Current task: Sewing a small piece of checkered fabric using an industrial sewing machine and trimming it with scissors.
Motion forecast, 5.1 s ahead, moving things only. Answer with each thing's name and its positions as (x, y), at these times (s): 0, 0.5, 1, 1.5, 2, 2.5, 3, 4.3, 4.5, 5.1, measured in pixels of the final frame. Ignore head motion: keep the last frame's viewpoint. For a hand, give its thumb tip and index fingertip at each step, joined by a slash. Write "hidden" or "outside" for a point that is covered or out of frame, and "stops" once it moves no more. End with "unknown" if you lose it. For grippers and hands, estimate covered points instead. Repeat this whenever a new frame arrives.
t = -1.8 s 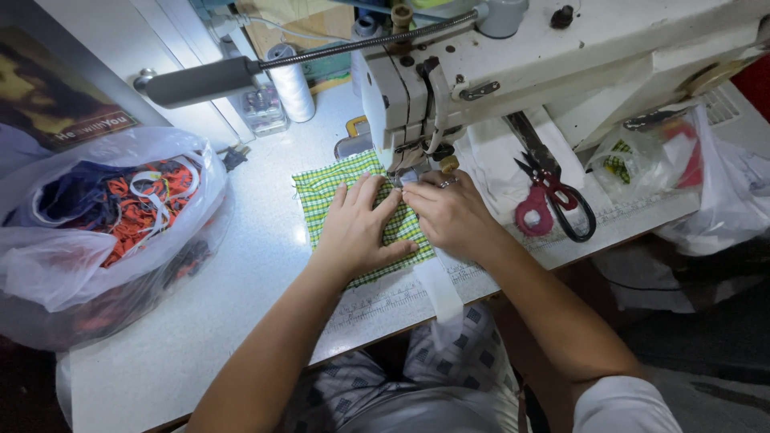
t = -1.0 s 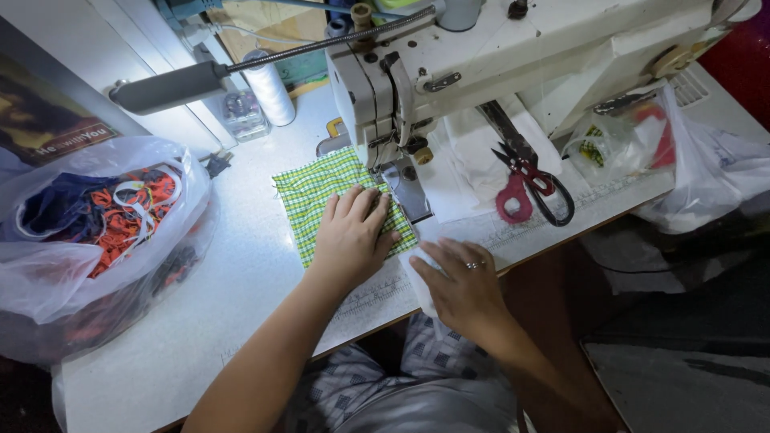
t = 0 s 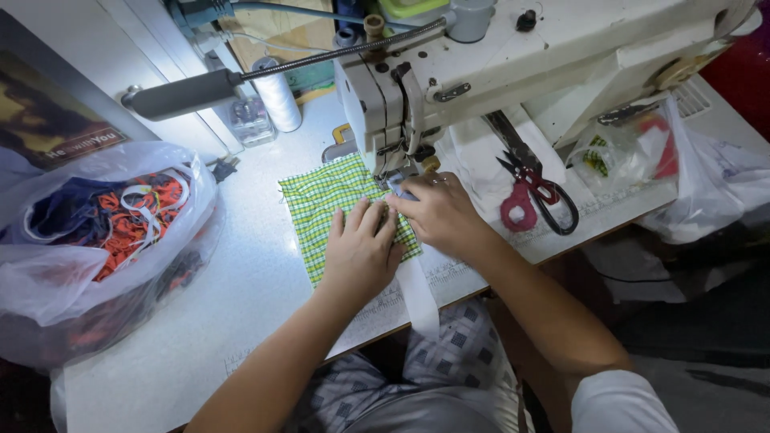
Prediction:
green checkered fabric square: (340, 204) (332, 197) (334, 199) (331, 193) (332, 190) (336, 194) (334, 193) (335, 200) (334, 199) (334, 193)
white fabric strip: (417, 296) (417, 296) (417, 296) (417, 296) (421, 280) stops
left hand: (402, 247)/(393, 210) (401, 249)/(390, 208) (400, 248)/(391, 205) (397, 231)/(386, 196) (394, 229)/(389, 204) (394, 229)/(389, 211) (396, 228)/(388, 209) (398, 232)/(396, 219) (400, 231)/(397, 219) (399, 226)/(399, 213)
right hand: (410, 205)/(388, 196) (412, 203)/(385, 192) (411, 205)/(390, 189) (416, 205)/(403, 189) (423, 273)/(415, 256) (415, 209)/(398, 197) (407, 219)/(397, 210) (419, 218)/(403, 215) (420, 217)/(403, 215) (417, 213)/(401, 209)

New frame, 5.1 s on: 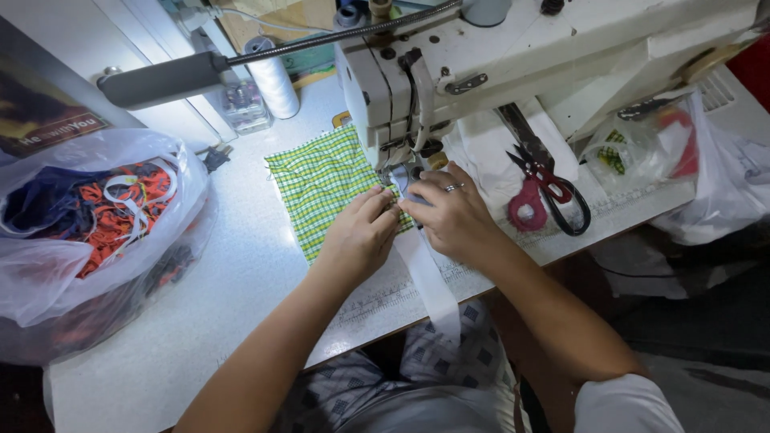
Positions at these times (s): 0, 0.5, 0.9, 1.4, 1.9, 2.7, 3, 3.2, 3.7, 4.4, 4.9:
green checkered fabric square: (334, 189) (328, 176) (329, 177) (327, 176) (326, 177) (324, 175) (322, 170) (322, 169) (324, 170) (321, 163) (320, 156)
left hand: (402, 225)/(402, 211) (391, 213)/(391, 204) (394, 214)/(393, 201) (396, 213)/(392, 199) (395, 216)/(393, 207) (392, 212)/(390, 203) (387, 206)/(385, 197) (387, 205)/(384, 193) (393, 222)/(387, 201) (385, 217)/(387, 208) (384, 211)/(385, 201)
right hand: (422, 212)/(405, 207) (424, 201)/(399, 189) (430, 209)/(407, 201) (422, 216)/(403, 208) (421, 224)/(403, 216) (424, 220)/(403, 208) (421, 214)/(399, 199) (419, 212)/(400, 198) (415, 264)/(408, 239) (409, 210)/(396, 195) (413, 205)/(396, 188)

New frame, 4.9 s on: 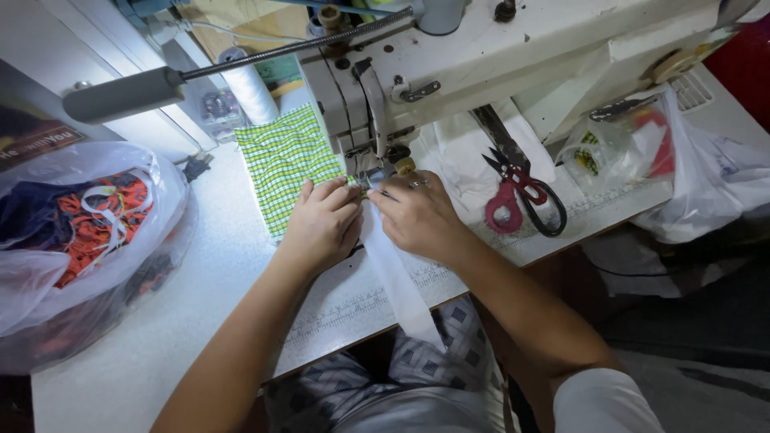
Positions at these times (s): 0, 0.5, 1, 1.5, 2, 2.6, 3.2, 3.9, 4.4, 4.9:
green checkered fabric square: (292, 162) (288, 157) (289, 158) (288, 158) (285, 152) (293, 156) (290, 214) (289, 222) stops
white fabric strip: (399, 279) (399, 274) (398, 273) (397, 274) (396, 271) (403, 278) (424, 284) (414, 256) stops
left hand: (359, 215)/(359, 205) (356, 209)/(360, 193) (356, 211)/(359, 195) (355, 210)/(356, 196) (330, 207)/(341, 180) (280, 216)/(296, 201) (335, 228)/(338, 210) (351, 218)/(358, 191) stops
right hand: (385, 208)/(369, 192) (385, 206)/(369, 189) (389, 208)/(369, 189) (387, 209)/(369, 190) (386, 209)/(367, 191) (375, 228)/(362, 216) (383, 231)/(368, 215) (665, 45)/(663, 17) unknown

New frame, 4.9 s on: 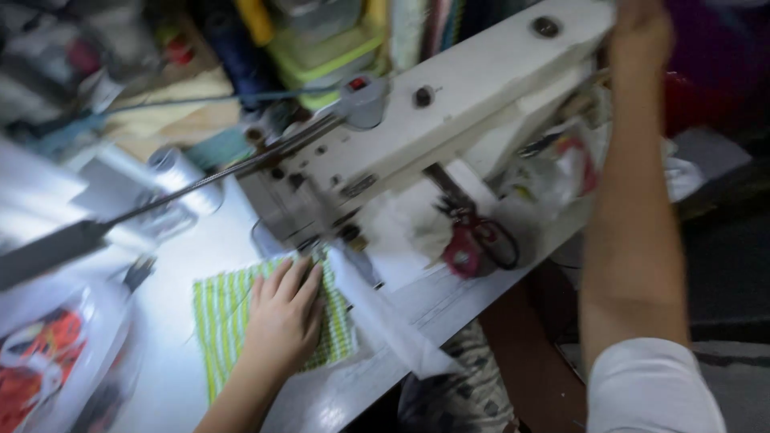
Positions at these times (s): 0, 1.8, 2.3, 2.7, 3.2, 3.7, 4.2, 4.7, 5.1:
green checkered fabric square: (259, 319) (262, 319) (262, 321) (256, 321) (283, 325) (283, 325) (283, 325) (283, 325) (256, 292)
white fabric strip: (387, 319) (387, 319) (387, 319) (387, 319) (401, 335) (405, 372) (402, 373) (408, 355) (411, 348)
left hand: (322, 302)/(321, 270) (325, 304)/(327, 273) (325, 305)/(328, 274) (328, 305)/(328, 278) (420, 425)/(413, 412) (437, 412)/(408, 414) (440, 410)/(405, 400) (385, 385)/(380, 368) (310, 330)/(321, 305)

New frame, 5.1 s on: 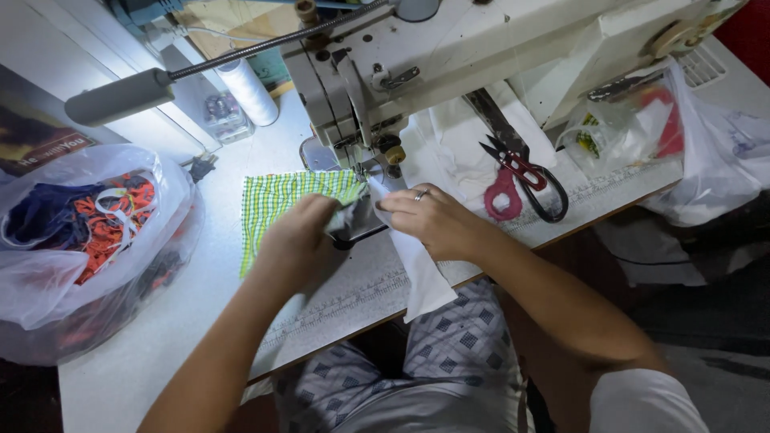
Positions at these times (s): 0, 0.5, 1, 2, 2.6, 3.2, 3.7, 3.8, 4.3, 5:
green checkered fabric square: (286, 200) (256, 200) (253, 205) (257, 202) (263, 207) (287, 207) (294, 221) (295, 220) (295, 221) (287, 213)
white fabric strip: (419, 267) (401, 266) (361, 278) (360, 301) (337, 288) (356, 305) (377, 293) stops
left hand: (328, 236)/(340, 215) (330, 202)/(328, 189) (338, 202)/(333, 195) (345, 192)/(333, 199) (354, 197)/(342, 202) (355, 224)/(352, 225) (363, 244)/(360, 230) (361, 246)/(359, 229) (356, 243)/(355, 200) (350, 241)/(342, 228)
right hand: (398, 224)/(405, 230) (390, 218)/(378, 222) (364, 239)/(349, 229) (366, 253)/(344, 250) (353, 244)/(349, 249) (385, 294)/(351, 253) (398, 217)/(380, 196) (398, 197)/(384, 181) (387, 199)/(375, 192) (357, 234)/(347, 214)

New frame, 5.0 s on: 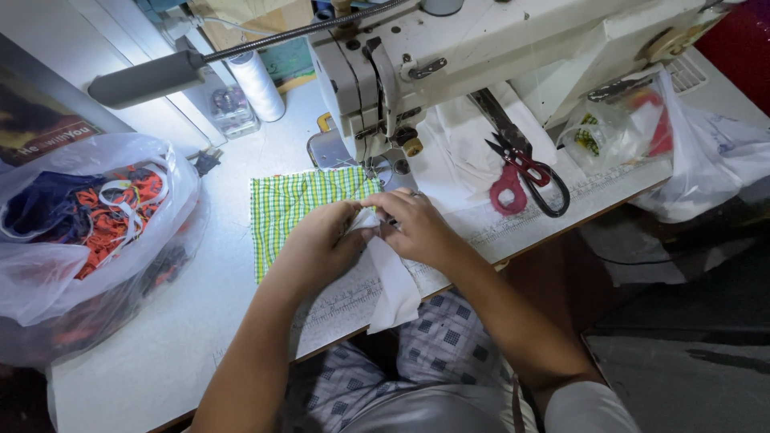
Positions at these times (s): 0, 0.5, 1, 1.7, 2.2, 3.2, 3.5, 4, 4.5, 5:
green checkered fabric square: (301, 208) (305, 210) (306, 209) (316, 216) stops
left hand: (369, 233)/(359, 222) (361, 235)/(359, 232) (362, 239)/(370, 239) (372, 252)/(372, 247) (367, 257)/(366, 248) (364, 257)/(364, 250) (364, 251)/(363, 250) (370, 260)/(373, 264) (373, 255)/(375, 260) (372, 248)/(373, 257)
right hand: (372, 228)/(363, 208) (379, 213)/(385, 226) (376, 240)/(378, 217) (394, 249)/(403, 252) (401, 240)/(400, 246) (396, 263)/(400, 257) (397, 253)/(405, 257) (398, 250)/(407, 254) (394, 252)/(390, 250) (401, 266)/(410, 240)

